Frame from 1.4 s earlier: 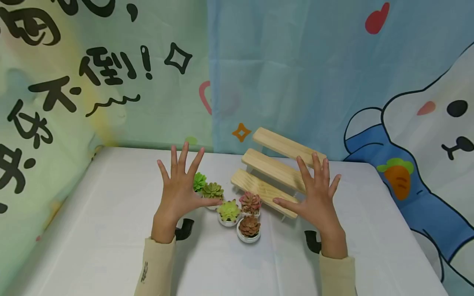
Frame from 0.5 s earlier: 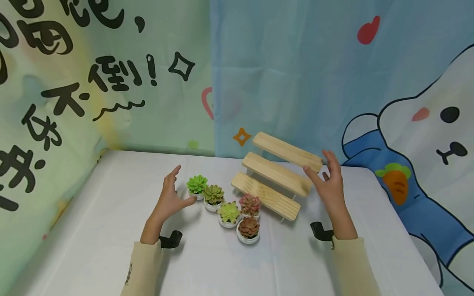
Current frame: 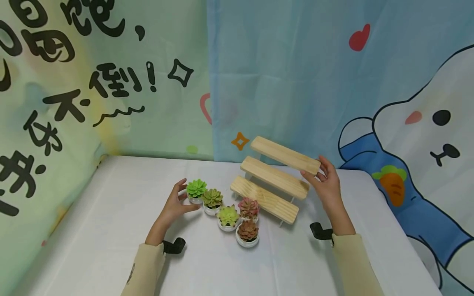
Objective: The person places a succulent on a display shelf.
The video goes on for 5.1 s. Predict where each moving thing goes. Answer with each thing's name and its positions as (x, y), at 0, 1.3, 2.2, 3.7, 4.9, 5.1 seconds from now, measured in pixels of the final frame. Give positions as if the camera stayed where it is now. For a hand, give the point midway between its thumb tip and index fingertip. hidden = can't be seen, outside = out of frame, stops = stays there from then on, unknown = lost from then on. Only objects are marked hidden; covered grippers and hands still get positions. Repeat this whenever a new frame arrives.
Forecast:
bright green succulent in white pot: (196, 191) (196, 190) (194, 185) (217, 173) (254, 172) (261, 171)
left hand: (211, 189) (214, 189) (212, 184) (234, 175) (266, 173) (274, 173)

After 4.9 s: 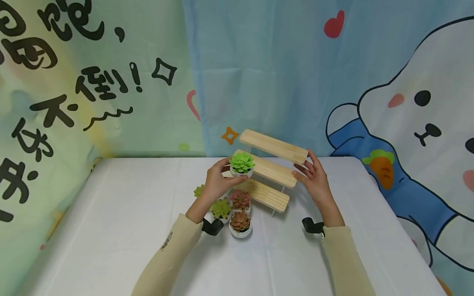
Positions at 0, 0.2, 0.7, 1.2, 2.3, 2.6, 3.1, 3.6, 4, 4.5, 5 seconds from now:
bright green succulent in white pot: (242, 165) (249, 164) (262, 158) (274, 153) (292, 140) stops
left hand: (256, 165) (263, 164) (275, 159) (288, 154) (305, 142) (304, 143) (294, 142) (283, 147) (274, 152) (260, 155) (246, 161)

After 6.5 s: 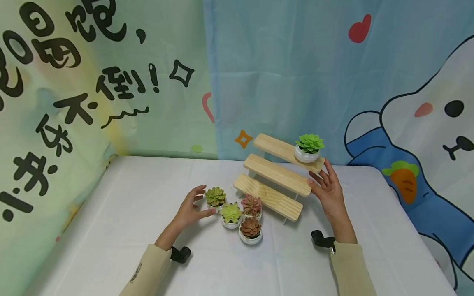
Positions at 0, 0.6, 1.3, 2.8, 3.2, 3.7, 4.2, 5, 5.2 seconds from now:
olive green succulent in white pot: (216, 198) (216, 198) (215, 197) (225, 168) (241, 160) (256, 150) (267, 142) (277, 135) (279, 135)
left hand: (228, 194) (234, 197) (233, 196) (241, 170) (256, 162) (271, 153) (282, 146) (292, 141) (294, 142)

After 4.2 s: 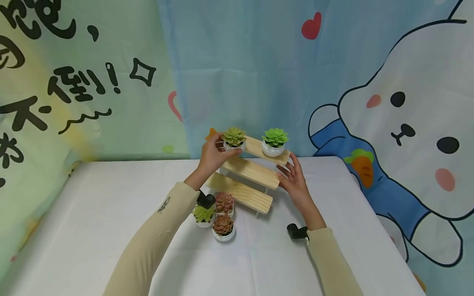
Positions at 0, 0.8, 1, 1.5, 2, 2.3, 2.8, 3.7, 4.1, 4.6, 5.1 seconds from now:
olive green succulent in white pot: (234, 139) (244, 132) stops
left hand: (251, 142) (260, 137) (262, 137) (259, 135) (247, 138) (239, 145) (227, 157) (214, 193) (217, 204) (219, 208) (220, 210)

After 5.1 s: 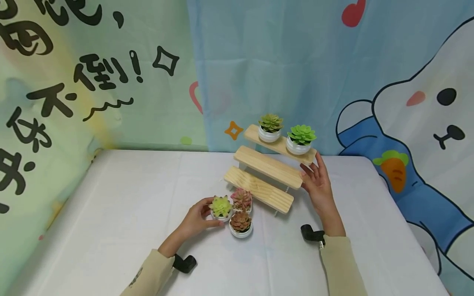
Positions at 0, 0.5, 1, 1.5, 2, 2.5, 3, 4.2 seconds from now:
pale yellow-green succulent in white pot: (221, 208) (221, 209) (216, 205) (215, 195) (220, 185) (233, 175) (247, 168) (277, 162)
left hand: (237, 206) (236, 207) (233, 204) (231, 195) (236, 186) (248, 176) (260, 169) (289, 163)

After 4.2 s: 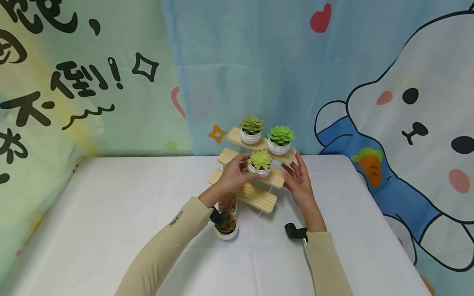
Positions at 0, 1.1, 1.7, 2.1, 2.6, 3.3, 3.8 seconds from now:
left hand: (271, 163) (276, 163) (265, 164) (254, 171) (243, 186) (237, 204) (240, 216)

